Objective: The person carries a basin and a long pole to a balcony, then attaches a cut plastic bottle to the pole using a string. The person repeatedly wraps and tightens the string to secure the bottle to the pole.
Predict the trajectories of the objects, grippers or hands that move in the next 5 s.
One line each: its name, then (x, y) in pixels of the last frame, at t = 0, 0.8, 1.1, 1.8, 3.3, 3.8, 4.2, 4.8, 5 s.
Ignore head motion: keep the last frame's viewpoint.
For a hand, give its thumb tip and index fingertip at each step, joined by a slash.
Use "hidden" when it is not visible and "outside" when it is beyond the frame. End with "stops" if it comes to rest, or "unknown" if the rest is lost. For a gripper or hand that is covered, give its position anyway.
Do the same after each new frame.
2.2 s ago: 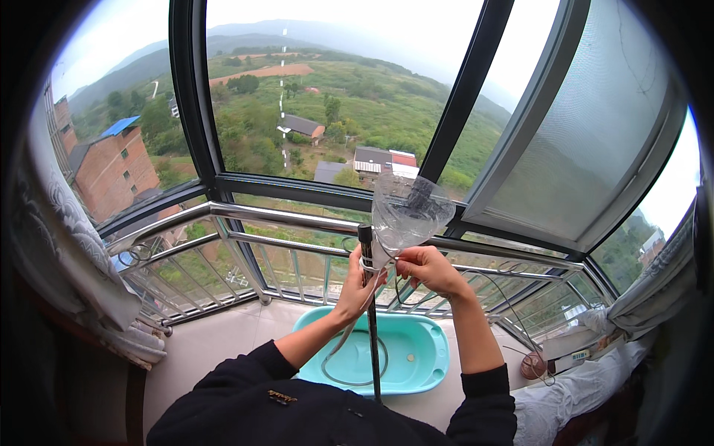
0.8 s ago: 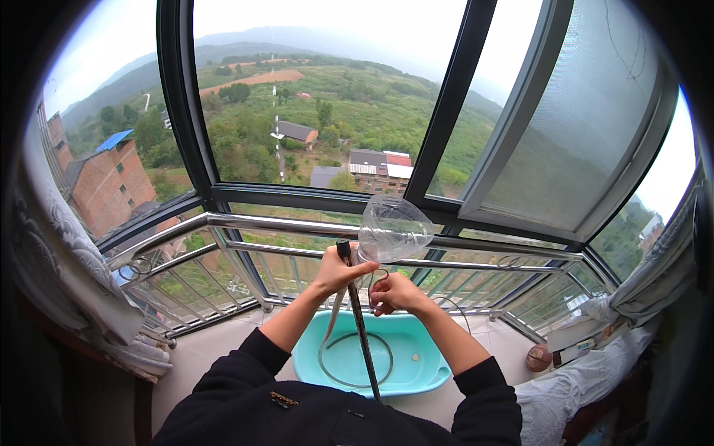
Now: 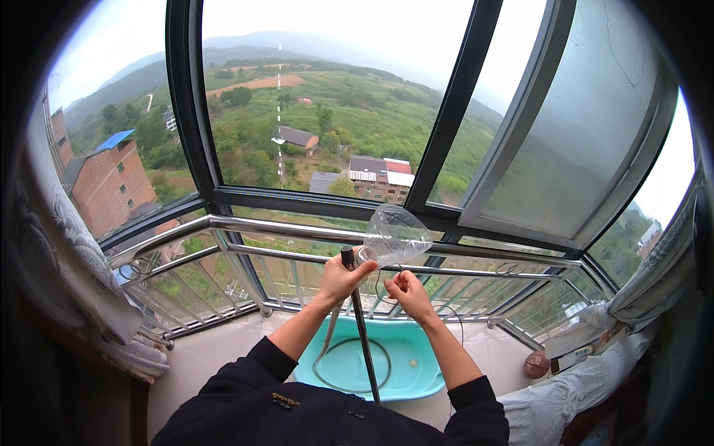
long black pole: (361, 329) (360, 328) (363, 333) (370, 334) (372, 334) (376, 340) (376, 338) (365, 336) (350, 314)
cut clear plastic bottle funnel with hose: (395, 236) (390, 239) (398, 243) (406, 248) (359, 228) (382, 229) (388, 232) (388, 231) (349, 192)
thin stiff gray wire string: (396, 288) (390, 299) (391, 309) (404, 294) (405, 263) (408, 267) (398, 270) (407, 285) (393, 249)
left hand: (377, 265)/(371, 255) (374, 265)/(369, 260) (375, 273)/(375, 256) (351, 259)/(380, 259) (354, 262)/(380, 261) (387, 277)/(378, 261) (388, 275)/(375, 262) (370, 277)/(370, 258) (349, 236)/(353, 231)
right hand: (386, 282)/(393, 285) (386, 287)/(387, 293) (398, 286)/(386, 303) (410, 280)/(398, 289) (406, 250)/(400, 263) (411, 251)/(402, 263) (397, 255)/(391, 268) (421, 280)/(406, 282) (397, 347)/(399, 330)

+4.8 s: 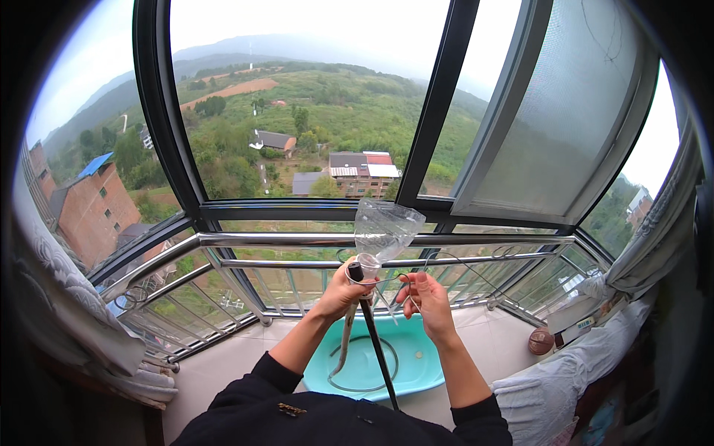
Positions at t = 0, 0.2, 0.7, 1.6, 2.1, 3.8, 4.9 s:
long black pole: (375, 340) (357, 321) (344, 276) (312, 276) (306, 287) (293, 300) (297, 292)
cut clear plastic bottle funnel with hose: (385, 232) (340, 197) (319, 123) (301, 88) (301, 88) (249, 98) (251, 85)
thin stiff gray wire string: (411, 284) (393, 250) (386, 160) (372, 147) (359, 153) (323, 227) (307, 222)
left hand: (373, 281)/(369, 260) (346, 242)/(350, 236) (331, 171)/(335, 175) (276, 129)/(309, 142) (255, 131)/(308, 146) (206, 155)/(274, 139) (299, 120)/(269, 152)
right hand: (424, 278)/(408, 281) (407, 347)/(407, 329) (364, 363)/(374, 351) (380, 266)/(395, 237) (306, 210)/(318, 177) (289, 257)/(284, 246) (290, 236)/(291, 232)

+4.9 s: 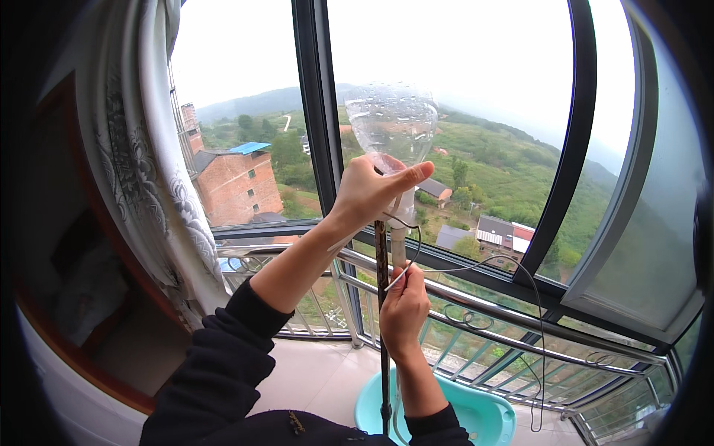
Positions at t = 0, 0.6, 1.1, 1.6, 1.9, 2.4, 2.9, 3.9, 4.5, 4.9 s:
long black pole: (383, 312) (371, 310) (353, 290) (347, 254) (349, 264) (364, 281) (366, 294) (362, 297) (363, 296) (363, 291)
cut clear plastic bottle funnel with hose: (393, 134) (381, 135) (356, 159) (356, 186) (358, 190) (371, 171) (374, 162) (368, 160) (371, 168) (374, 170)
thin stiff gray wire string: (418, 262) (407, 254) (387, 242) (370, 240) (374, 245) (394, 262) (398, 267) (384, 271) (391, 277) (400, 262)
left hand: (427, 173)/(401, 193) (408, 173)/(390, 185) (375, 181)/(363, 191) (370, 203)/(364, 210) (372, 203)/(365, 211) (389, 196)/(382, 201) (395, 194)/(387, 199) (389, 197)/(386, 200) (391, 202)/(393, 208) (391, 205)/(392, 210)
right hand: (400, 268)/(402, 266) (388, 233)/(396, 231) (425, 197)/(434, 199) (446, 226)/(444, 224) (447, 207)/(439, 192) (376, 271)/(385, 257) (381, 260)/(389, 253) (387, 250)/(376, 248) (382, 265)/(390, 235) (393, 272)/(396, 235)

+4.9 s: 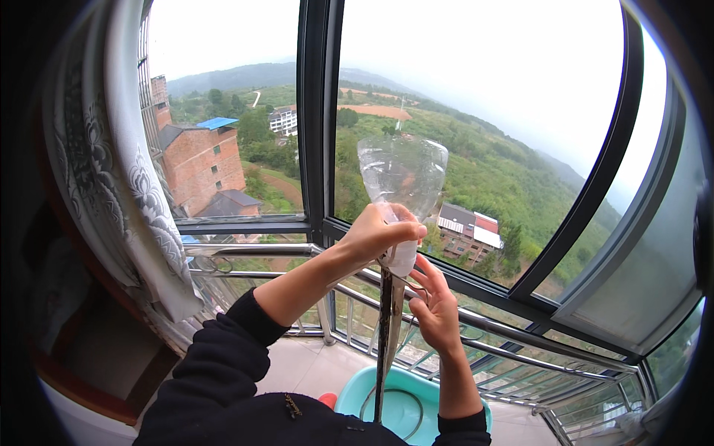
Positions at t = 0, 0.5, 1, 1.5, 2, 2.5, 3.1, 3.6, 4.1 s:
cut clear plastic bottle funnel with hose: (402, 181) (407, 184) (403, 190) (426, 190) (429, 187) (413, 187) (414, 191) (419, 194) (432, 191)
thin stiff gray wire string: (418, 290) (432, 288) (430, 284) (436, 285) (436, 290) (430, 295) (423, 294) (424, 288) (421, 294)
left hand: (425, 231)/(417, 232) (419, 236)/(417, 230) (413, 239)/(419, 222) (379, 253)/(424, 274) (395, 268)/(423, 282) (397, 276)/(410, 285) (411, 266)/(407, 284) (414, 272)/(408, 288) (420, 274)/(411, 286)
right hand: (410, 301)/(413, 257) (428, 279)/(412, 254) (427, 270)/(415, 262) (433, 272)/(421, 264) (433, 269)/(422, 259) (430, 270)/(430, 273) (414, 294)/(421, 292) (417, 283)/(427, 279) (419, 268)/(431, 266)

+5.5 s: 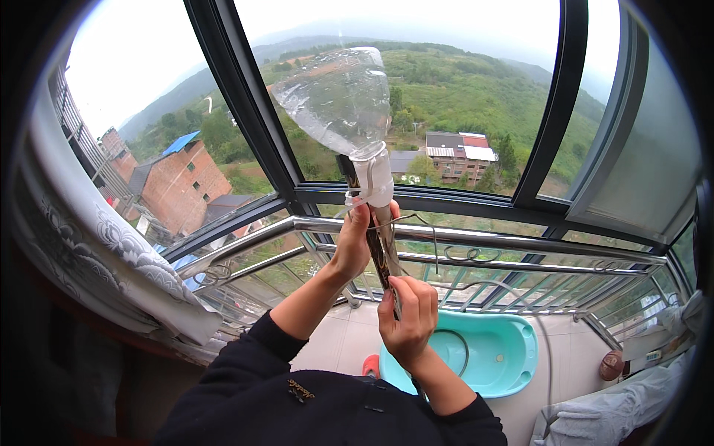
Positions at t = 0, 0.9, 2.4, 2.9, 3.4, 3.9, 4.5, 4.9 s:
long black pole: (385, 273) (391, 295) (396, 283) (411, 269) (439, 269) (450, 271) (463, 291) (467, 286)
cut clear plastic bottle funnel with hose: (340, 108) (341, 110) (384, 114) (433, 112) (469, 115) (490, 113) (515, 109) (510, 105)
thin stiff gray wire string: (424, 245) (446, 220) (448, 224) (463, 209) (482, 208) (475, 204) (488, 219) (474, 205)
left hand: (349, 200)/(394, 211) (374, 210)/(375, 181) (388, 218)/(404, 175) (406, 205)/(450, 202) (449, 202)/(466, 215) (446, 157)/(481, 202) (479, 200)/(489, 220) (483, 189)/(474, 212)
right hand: (387, 290)/(398, 273) (462, 227)/(475, 226) (370, 241)/(411, 186) (403, 231)/(434, 197) (439, 227)/(469, 206) (459, 220)/(486, 206) (476, 221)/(505, 212) (482, 214)/(509, 203)

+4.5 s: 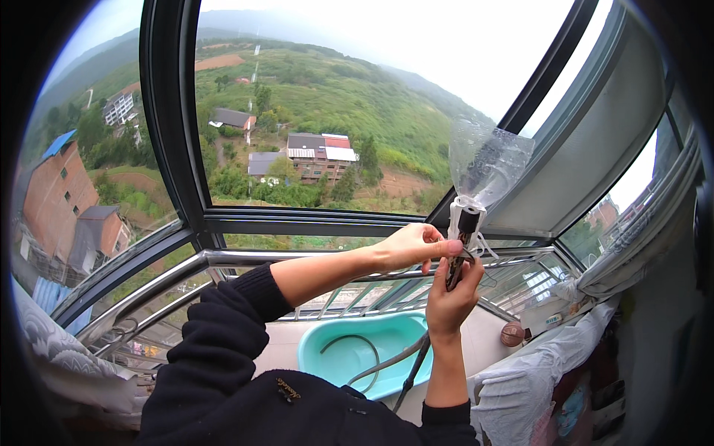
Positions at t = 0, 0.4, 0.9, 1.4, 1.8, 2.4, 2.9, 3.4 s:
long black pole: (438, 318) (437, 313) (419, 317) (405, 305) (416, 326) (422, 324) (419, 321) (404, 315)
cut clear plastic bottle funnel with hose: (485, 167) (479, 161) (445, 146) (424, 144) (421, 155) (436, 146) (437, 155) (418, 155)
thin stiff gray wire string: (452, 256) (442, 247) (422, 224) (451, 272) (458, 291) (443, 288) (445, 279) (438, 268)
left hand: (456, 246)/(442, 254) (458, 236)/(435, 249) (433, 212)/(414, 245) (416, 212)/(414, 208) (427, 232)/(426, 227) (433, 211)/(432, 226) (443, 217)/(432, 225) (420, 218)/(424, 224)
right hand: (441, 259)/(467, 251) (443, 251)/(467, 242) (420, 237)/(447, 225) (391, 254)/(431, 241) (391, 300)/(434, 268) (381, 297)/(382, 285) (366, 281)/(415, 264) (381, 292)/(422, 254)

